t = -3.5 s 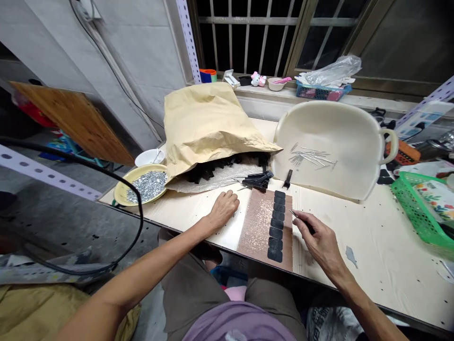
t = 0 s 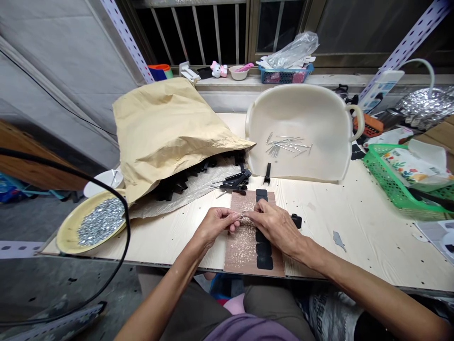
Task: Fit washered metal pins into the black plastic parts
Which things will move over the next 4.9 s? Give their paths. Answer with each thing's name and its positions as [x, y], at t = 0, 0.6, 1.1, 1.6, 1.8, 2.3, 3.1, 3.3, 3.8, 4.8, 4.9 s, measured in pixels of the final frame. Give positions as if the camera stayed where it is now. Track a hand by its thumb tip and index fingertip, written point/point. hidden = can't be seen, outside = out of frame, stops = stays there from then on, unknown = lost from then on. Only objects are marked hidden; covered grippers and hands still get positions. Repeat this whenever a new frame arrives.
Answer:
black plastic part with metal pin: [296, 221] [295, 231] [310, 227] [308, 219] [307, 197] [306, 214] [305, 198] [304, 197] [315, 217] hidden hidden
left hand: [243, 216]/[241, 223] [244, 214]/[241, 223] [251, 217]/[250, 222] [251, 229]/[252, 209] [249, 228]/[252, 209] unknown
right hand: [252, 218]/[246, 217] [251, 221]/[249, 218] [264, 221]/[259, 220] [271, 221]/[267, 224] [271, 207]/[269, 209] [270, 213]/[268, 219] [268, 197]/[268, 200] [268, 202]/[267, 205] [271, 221]/[271, 222] [222, 194]/[224, 192] [220, 191]/[220, 188]

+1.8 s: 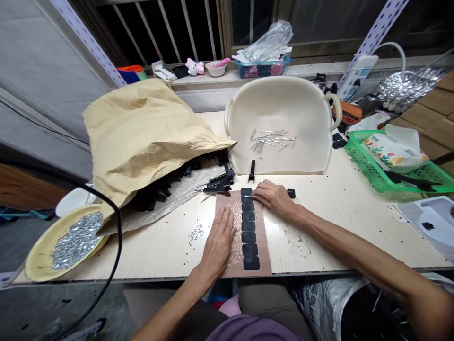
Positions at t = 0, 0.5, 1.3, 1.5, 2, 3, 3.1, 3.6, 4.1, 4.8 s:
black plastic part with metal pin: [291, 193] [291, 211] [289, 195] [288, 194] [299, 214] hidden hidden hidden hidden hidden
black plastic part with metal pin: hidden hidden hidden hidden hidden hidden hidden [209, 197] [225, 217] [282, 233]
right hand: [256, 207]/[255, 209] [255, 214]/[254, 220] [252, 198]/[253, 200] [252, 202]/[253, 206] [256, 222]/[256, 223] [205, 199]/[208, 196] [205, 196]/[205, 192] [207, 200]/[210, 197] [228, 224]/[219, 216] [236, 224]/[229, 217]

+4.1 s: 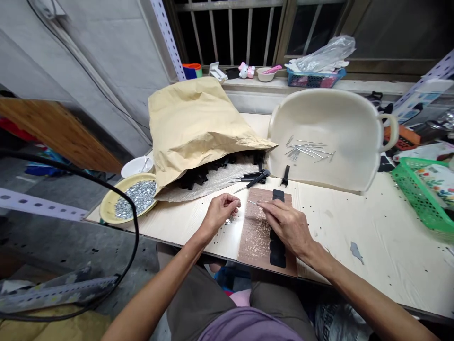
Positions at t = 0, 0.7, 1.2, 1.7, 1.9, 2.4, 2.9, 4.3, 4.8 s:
black plastic part with metal pin: [264, 207] [321, 233] [329, 237] [310, 208] [297, 203] [308, 215] [307, 215] [293, 203] [276, 194]
left hand: [240, 201]/[239, 203] [261, 203]/[256, 204] [268, 205]/[265, 202] [260, 186]/[257, 188] [250, 185]/[247, 188] [264, 190]/[259, 196] [265, 189]/[259, 195] [257, 176]/[250, 184] [269, 187]/[262, 196]
right hand: [267, 213]/[258, 204] [275, 214]/[267, 208] [283, 216]/[275, 210] [272, 191]/[268, 191] [259, 188]/[256, 189] [271, 196]/[270, 200] [270, 195]/[270, 199] [259, 183]/[258, 186] [271, 195]/[271, 201]

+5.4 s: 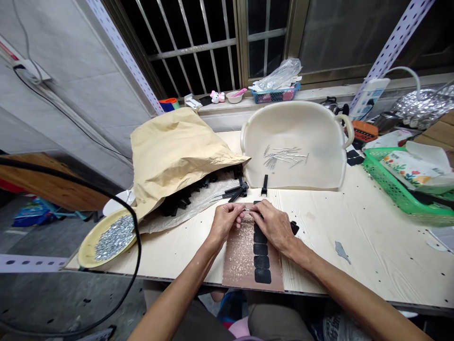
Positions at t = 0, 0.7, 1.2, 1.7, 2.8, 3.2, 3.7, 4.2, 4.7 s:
black plastic part with metal pin: [294, 227] [293, 225] [294, 229] [295, 233] [304, 264] [309, 283] outside outside [328, 285]

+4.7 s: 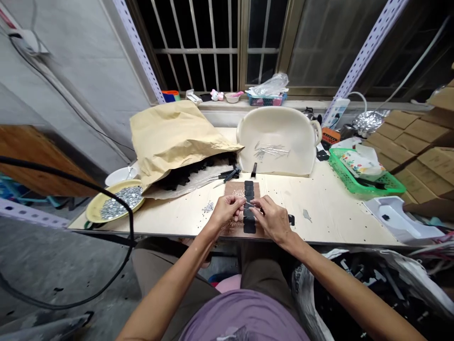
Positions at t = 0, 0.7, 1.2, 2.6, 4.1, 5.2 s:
black plastic part with metal pin: [291, 220] [255, 193] [280, 200] [285, 192] [279, 197] [280, 184]
left hand: [248, 199]/[244, 207] [244, 187]/[241, 196] [243, 186]/[239, 195] [237, 188]/[239, 191] [238, 210]/[241, 194] [239, 209]/[241, 195]
right hand: [253, 208]/[252, 205] [250, 193]/[248, 194] [248, 192]/[246, 194] [256, 186]/[256, 187] [255, 200]/[254, 205] [254, 186]/[254, 190]

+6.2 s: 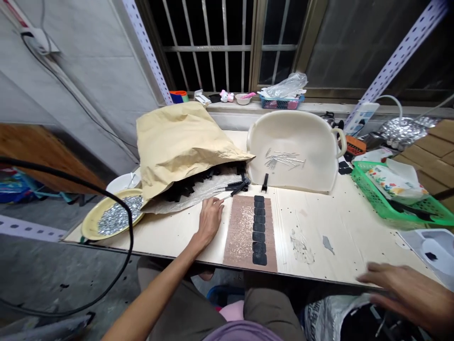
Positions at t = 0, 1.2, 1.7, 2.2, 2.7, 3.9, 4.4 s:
black plastic part with metal pin: hidden [253, 211] [253, 215] [244, 205] [290, 210] [299, 221] [301, 220]
left hand: [222, 205]/[225, 200] [214, 220]/[219, 218] [215, 219]/[217, 220] [230, 202]/[231, 204] [239, 202]/[240, 205] [256, 202]/[256, 205] [256, 203]/[255, 205]
right hand: [375, 298]/[361, 287] [257, 214]/[251, 210] [254, 218]/[250, 215] [246, 207]/[242, 205] [254, 206]/[252, 206] [262, 208]/[261, 206] [263, 207]/[262, 209]

